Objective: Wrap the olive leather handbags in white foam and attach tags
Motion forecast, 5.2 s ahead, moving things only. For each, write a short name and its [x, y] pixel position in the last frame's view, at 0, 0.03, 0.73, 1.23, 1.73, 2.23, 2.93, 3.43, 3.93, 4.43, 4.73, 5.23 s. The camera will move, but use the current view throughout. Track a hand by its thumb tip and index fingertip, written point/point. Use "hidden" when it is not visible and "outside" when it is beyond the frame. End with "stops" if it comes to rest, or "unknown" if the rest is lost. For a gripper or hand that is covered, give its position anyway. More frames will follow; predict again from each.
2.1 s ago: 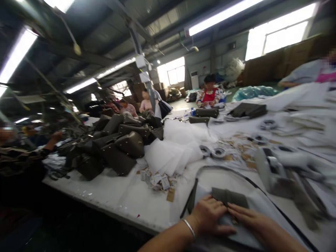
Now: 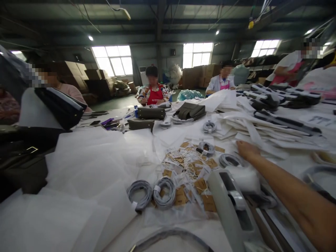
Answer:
right hand: [237, 148]/[236, 147] [237, 146]/[236, 147] outside/[250, 212] outside outside unknown

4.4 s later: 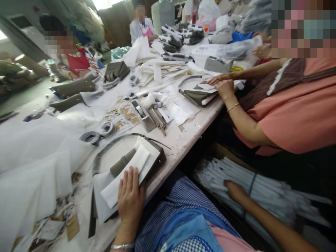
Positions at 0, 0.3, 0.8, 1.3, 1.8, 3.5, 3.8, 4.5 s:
folded white foam pad: [125, 176] [125, 176] [125, 173] [123, 174] [124, 175] hidden hidden [116, 180]
white foam roll: hidden [211, 162] [155, 217] [146, 180] [138, 187] [150, 160] [149, 162] [149, 165]
left hand: [142, 183]/[135, 170] [139, 184]/[136, 169] [132, 185]/[136, 169] [136, 189]/[133, 169] [133, 187]/[134, 171] unknown
right hand: [227, 190]/[223, 187] [208, 159]/[207, 152] [173, 194]/[162, 192] [150, 177]/[144, 176] [152, 172]/[138, 172] [145, 170]/[147, 155] [176, 133]/[172, 132] [177, 121]/[176, 123]

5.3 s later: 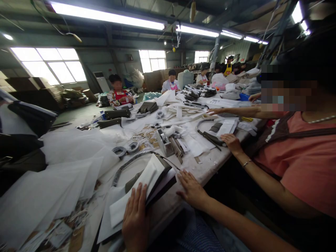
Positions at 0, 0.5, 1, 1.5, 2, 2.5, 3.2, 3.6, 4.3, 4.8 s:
olive handbag with foam sheet: [138, 196] [132, 187] [134, 191] [143, 194] [146, 200] [146, 198] [144, 197] [143, 193] [138, 185] [138, 187]
folded white foam pad: [135, 194] [124, 191] [128, 191] [142, 192] [146, 199] [146, 196] [143, 194] [141, 191] [133, 179] [137, 181]
white foam roll: [163, 184] [149, 182] [154, 182] hidden hidden hidden hidden hidden [156, 172] [159, 179]
thin white foam band: [177, 181] [165, 183] [181, 201] [182, 208] [158, 169] [151, 160] [163, 197] [155, 175] [149, 165] [152, 162]
left hand: [144, 202]/[144, 186] [136, 200]/[128, 186] [138, 201]/[135, 185] [148, 204]/[154, 188] [154, 210]/[160, 194] [154, 206]/[159, 192] [155, 203]/[157, 189] [147, 199]/[151, 182] [142, 193]/[144, 172] [143, 199]/[146, 176]
right hand: [176, 192]/[177, 175] [160, 181]/[157, 173] [154, 164]/[151, 159] [189, 176]/[184, 173] [148, 167]/[152, 161] [149, 163]/[152, 163] [175, 200]/[171, 195] [175, 177]/[166, 171] [173, 181]/[166, 175] [171, 189]/[171, 192]

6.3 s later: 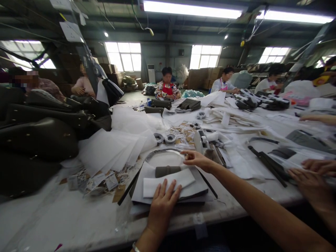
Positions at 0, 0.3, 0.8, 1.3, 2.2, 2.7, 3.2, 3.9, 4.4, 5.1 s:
thin white foam band: [183, 157] [187, 167] [187, 178] [188, 179] [201, 200] [195, 192] [195, 179] stops
left hand: [170, 196]/[181, 187] [170, 195]/[181, 187] [170, 194]/[181, 185] [170, 196]/[181, 185] [193, 207]/[195, 189] [190, 206]/[195, 189] [189, 206]/[195, 190] [192, 199]/[193, 188] stops
right hand: [183, 163]/[180, 154] [188, 170]/[183, 154] [197, 187]/[191, 171] [203, 201]/[196, 201] [205, 206]/[200, 198] [179, 174]/[181, 172] [197, 182]/[191, 176] [206, 206]/[203, 195] [214, 221]/[205, 219] [212, 225]/[201, 216]

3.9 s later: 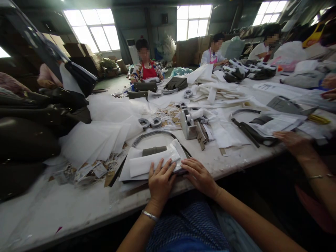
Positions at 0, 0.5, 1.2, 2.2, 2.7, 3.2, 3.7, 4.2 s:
thin white foam band: [175, 157] [177, 156] [175, 156] [184, 192] [177, 165] [175, 162] stops
right hand: [187, 175]/[183, 167] [195, 186]/[187, 185] [193, 189]/[183, 184] [194, 203]/[185, 206] [177, 165]/[175, 166] [173, 159]/[173, 158] [172, 153]/[170, 154] [176, 157]/[171, 154]

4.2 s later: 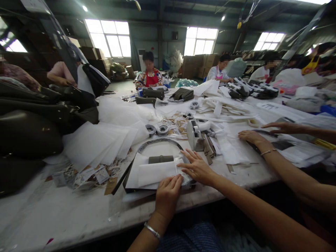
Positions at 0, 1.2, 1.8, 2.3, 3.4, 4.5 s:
piece of clear tape: hidden hidden [196, 132] [201, 132] hidden [178, 168]
right hand: [183, 170]/[178, 166] [187, 153]/[186, 153] [193, 129]/[193, 131] [202, 129]/[201, 132] unknown

